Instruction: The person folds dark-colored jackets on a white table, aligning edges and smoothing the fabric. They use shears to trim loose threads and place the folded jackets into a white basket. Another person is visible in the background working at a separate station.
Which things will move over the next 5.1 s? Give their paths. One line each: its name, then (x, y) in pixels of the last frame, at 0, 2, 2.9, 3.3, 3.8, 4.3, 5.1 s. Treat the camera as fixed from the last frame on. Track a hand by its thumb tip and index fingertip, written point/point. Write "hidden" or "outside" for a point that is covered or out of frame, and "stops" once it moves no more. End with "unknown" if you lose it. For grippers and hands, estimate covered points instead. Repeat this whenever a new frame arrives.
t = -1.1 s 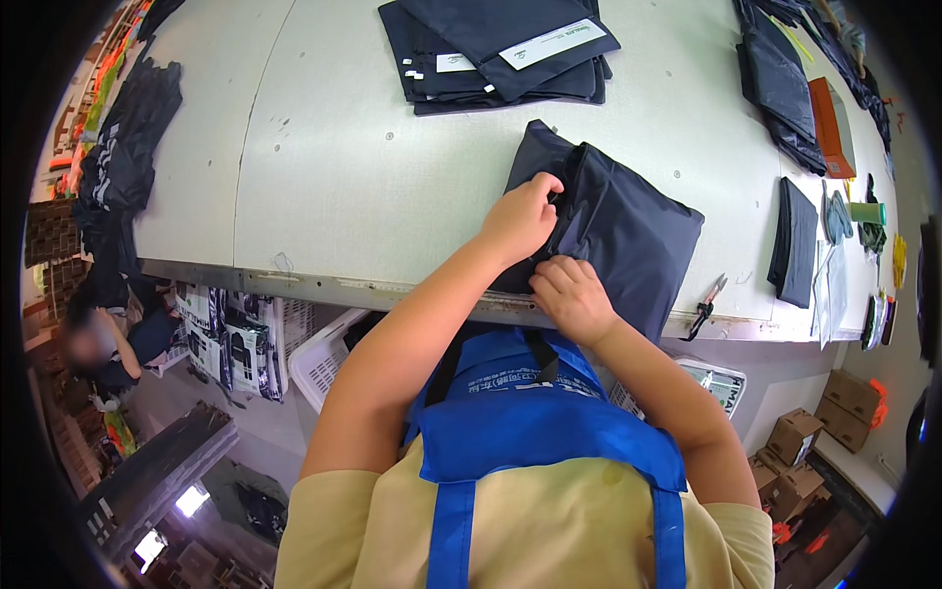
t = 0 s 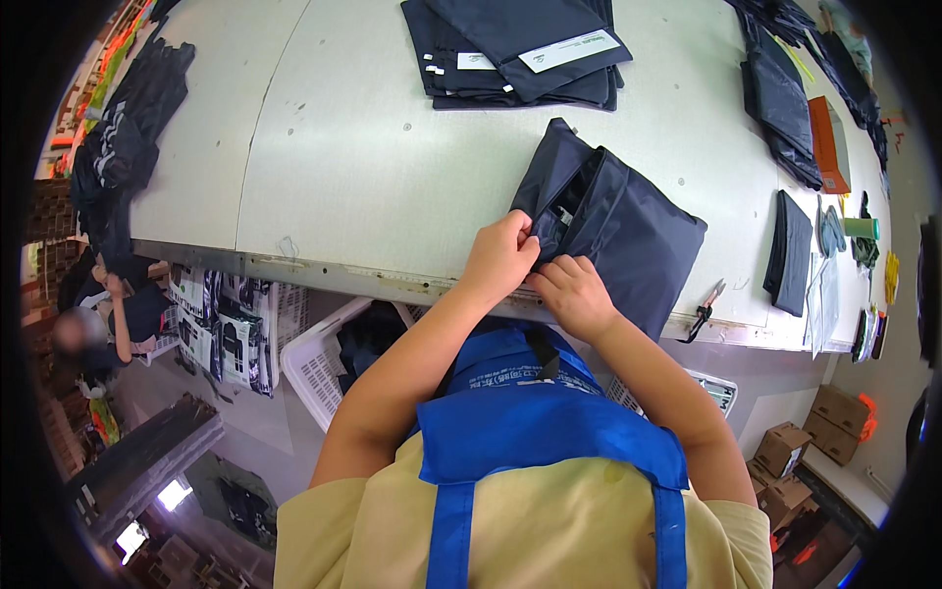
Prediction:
dark jacket package with HIMALAYA label: (606, 236) (687, 500) (673, 480) (673, 480) (653, 469) (700, 509) (616, 295)
left hand: (534, 238)/(528, 235) (622, 433)/(644, 405) (473, 415)/(475, 399) (484, 408)/(487, 394) (521, 441)/(516, 432) (598, 466)/(607, 436) (625, 304)/(636, 295)
right hand: (543, 294)/(539, 286) (667, 585)/outside (584, 436)/(589, 424) (632, 489)/(627, 487) (625, 497)/(623, 493) (702, 508)/(699, 510) (678, 243)/(692, 208)

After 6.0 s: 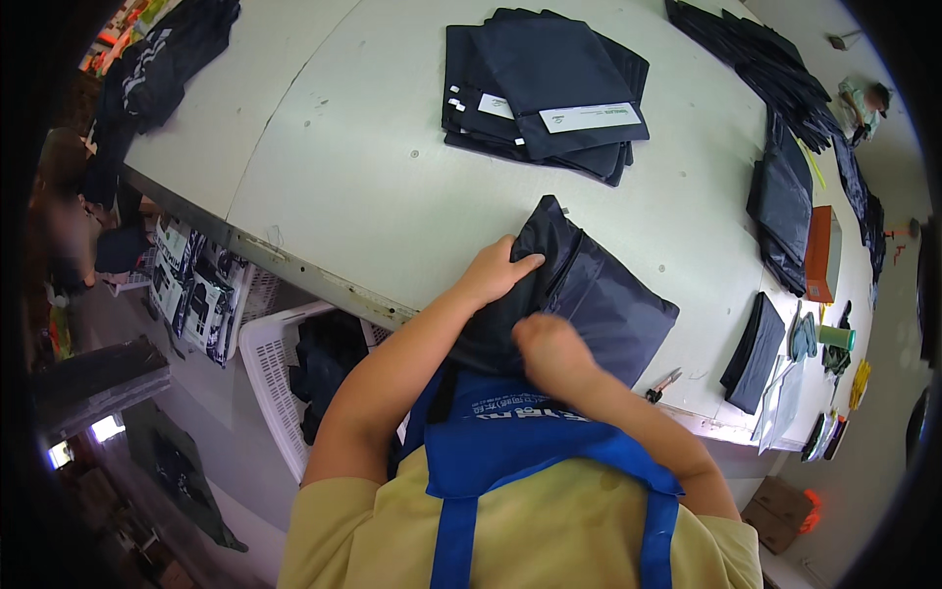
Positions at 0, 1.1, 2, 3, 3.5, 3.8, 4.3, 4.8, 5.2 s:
dark jacket package with HIMALAYA label: (571, 302) (614, 300) (697, 317) (685, 320) (681, 317) (614, 307) (588, 295) (590, 288) (590, 282)
left hand: (540, 262)/(518, 244) (589, 322)/(585, 318) (589, 280)/(623, 272) (606, 298)/(643, 305) (602, 301)/(642, 321) (530, 269)/(574, 285) (546, 268)/(540, 250) (538, 248)/(540, 231) (555, 245)/(546, 242)
right hand: (532, 344)/(530, 339) (577, 327)/(565, 303) (675, 323)/(666, 291) (672, 291)/(655, 269) (667, 345)/(637, 325) (594, 310)/(574, 293) (575, 267)/(611, 228) (541, 279)/(540, 252) (514, 326)/(513, 313)

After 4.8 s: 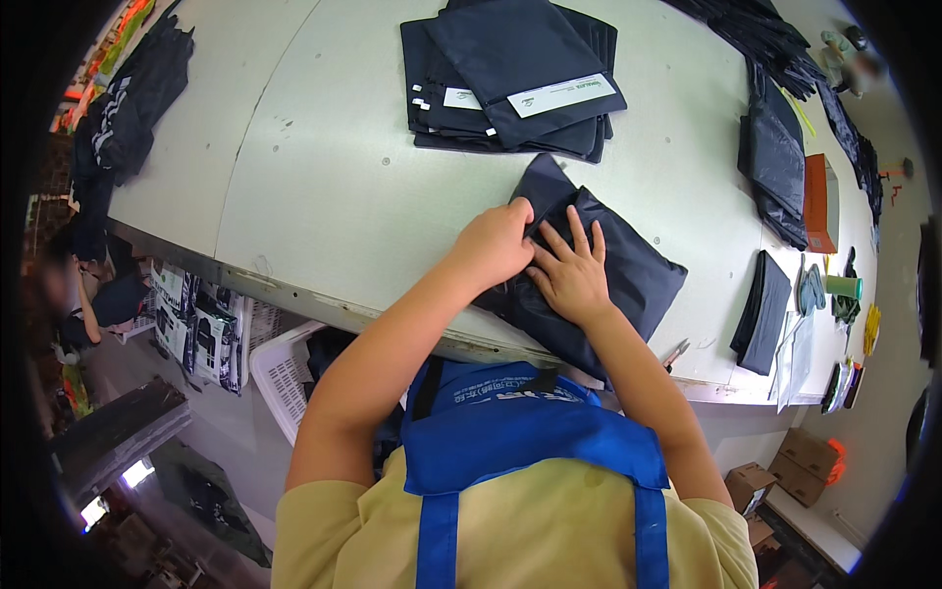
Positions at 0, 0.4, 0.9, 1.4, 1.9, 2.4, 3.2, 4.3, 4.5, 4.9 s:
dark jacket package with HIMALAYA label: (586, 268) (586, 261) (578, 258) (579, 266) (649, 326) (630, 536) (615, 441) hidden hidden hidden
white plastic basket of packaged jackets: hidden hidden hidden hidden (623, 481) (623, 481) (614, 469) (623, 439) (633, 444) (636, 431)
left hand: (525, 239)/(525, 221) (542, 234)/(533, 231) (511, 338)/(502, 292) (500, 299)/(482, 255) (610, 518)/(676, 443) (624, 559)/(656, 541) (475, 476)/(474, 458) (457, 451)/(453, 439) (442, 443)/(437, 431) (394, 432)/(364, 440)
right hand: (532, 270)/(528, 242) (512, 321)/(508, 309) (517, 306)/(510, 294) (567, 253)/(583, 229) (635, 474)/(689, 426) outside/(611, 584) (543, 490)/(564, 489) (646, 392)/(643, 397) (580, 439)/(585, 428) (602, 437)/(602, 429)

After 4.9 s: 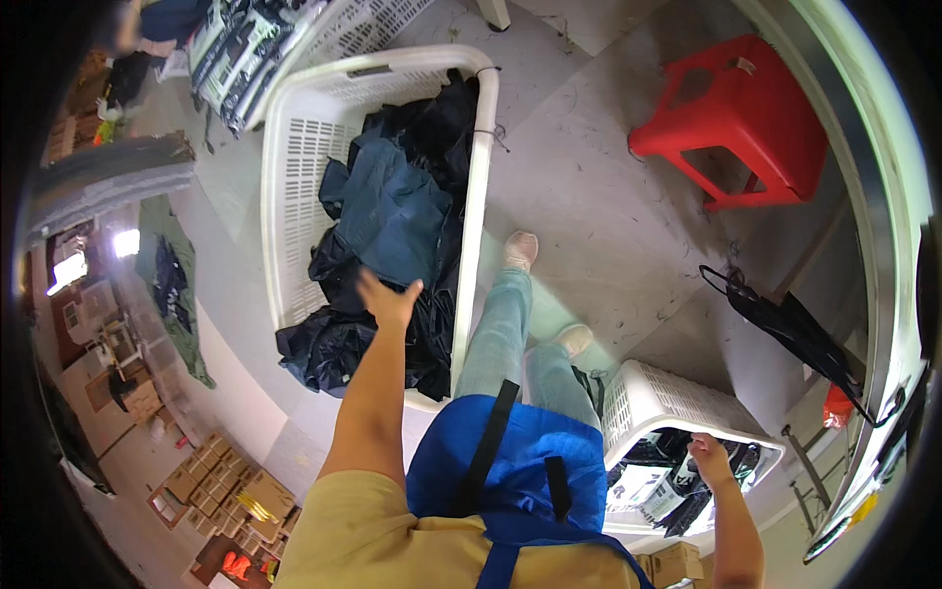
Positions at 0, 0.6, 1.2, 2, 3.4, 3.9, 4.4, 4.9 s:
white plastic basket of packaged jackets: (680, 454) (694, 470) stops
dark navy hooded jacket: (389, 218) (378, 327) hidden (861, 85) hidden hidden hidden hidden
left hand: (419, 282)/(367, 272) (463, 569)/(453, 548) unknown
right hand: (691, 448)/(693, 437) (498, 435)/(526, 346) unknown

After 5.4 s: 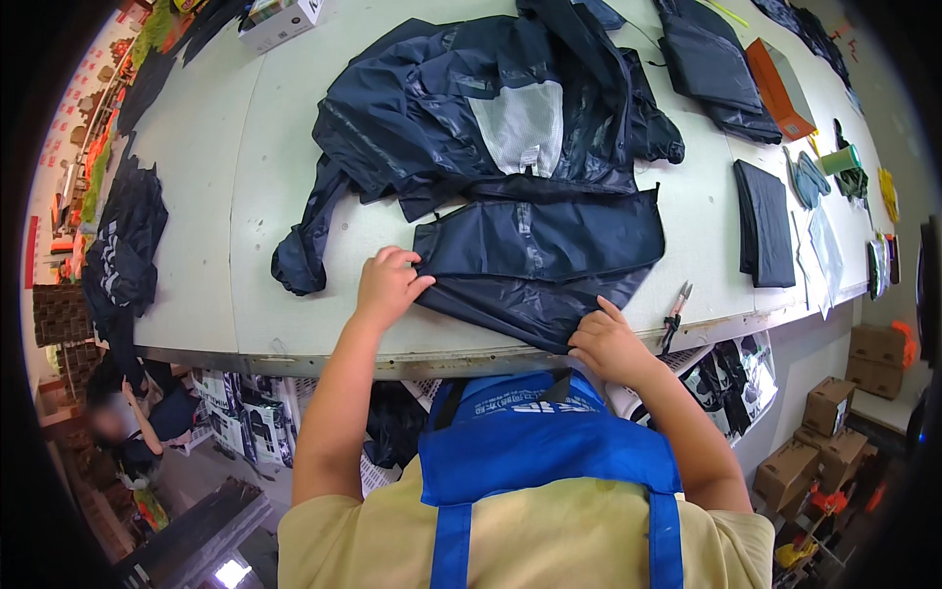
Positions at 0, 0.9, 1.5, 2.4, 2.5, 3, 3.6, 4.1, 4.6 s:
left hand: (422, 278)/(412, 278) (430, 285)/(412, 268) (565, 306)/(562, 268) (546, 234)/(539, 201) (547, 235)/(542, 203) (546, 281)/(557, 242) (530, 308)/(532, 290) (538, 296)/(530, 289) (538, 295)/(535, 277)
right hand: (576, 352)/(571, 345) (525, 347)/(524, 302) (587, 318)/(605, 297) (579, 298)/(585, 262) (634, 295)/(654, 267) (565, 304)/(561, 286) (560, 289)/(566, 264) (559, 298)/(554, 279) (562, 269)/(565, 246)

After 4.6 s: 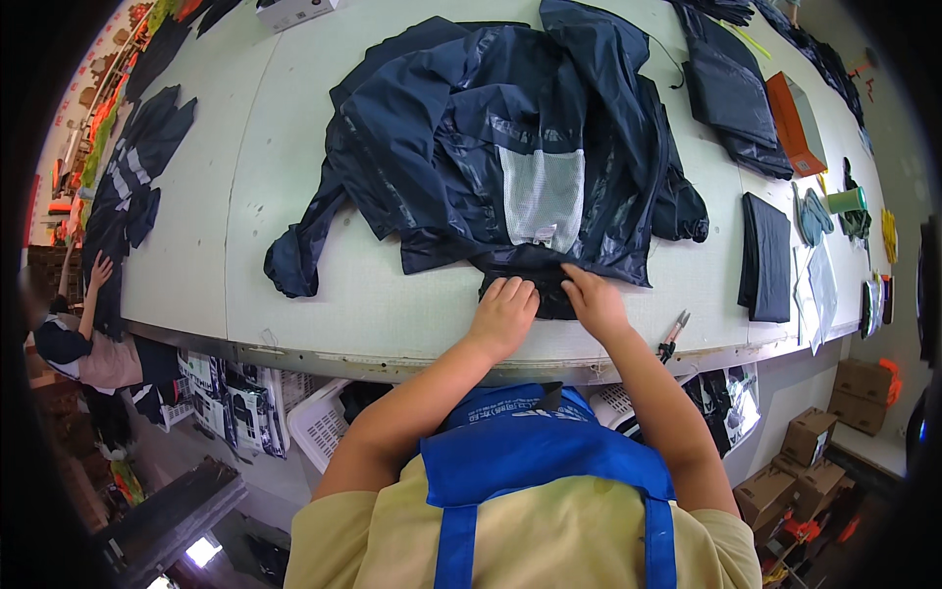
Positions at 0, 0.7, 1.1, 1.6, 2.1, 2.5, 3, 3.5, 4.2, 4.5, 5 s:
dark navy hooded jacket: (508, 159) (507, 150) (505, 147) (510, 146) (507, 146) (508, 143) (509, 170) (518, 176) (518, 173) (522, 176) (520, 181)
left hand: (534, 315)/(534, 297) (544, 277)/(539, 262) (544, 280)/(540, 265) (541, 255)/(557, 247) (545, 272)/(546, 263) (505, 270)/(518, 232) (534, 283)/(532, 275) (572, 308)/(573, 296) (575, 316)/(570, 313) (455, 265)/(451, 263) (607, 327)/(598, 305)
right hand: (562, 290)/(567, 267) (574, 248)/(583, 244) (586, 244)/(589, 240) (605, 249)/(609, 236) (557, 281)/(556, 249) (574, 263)/(573, 253) (560, 289)/(559, 275) (608, 315)/(601, 301) (604, 320)/(602, 313) (630, 332)/(631, 328) (571, 373)/(573, 366)

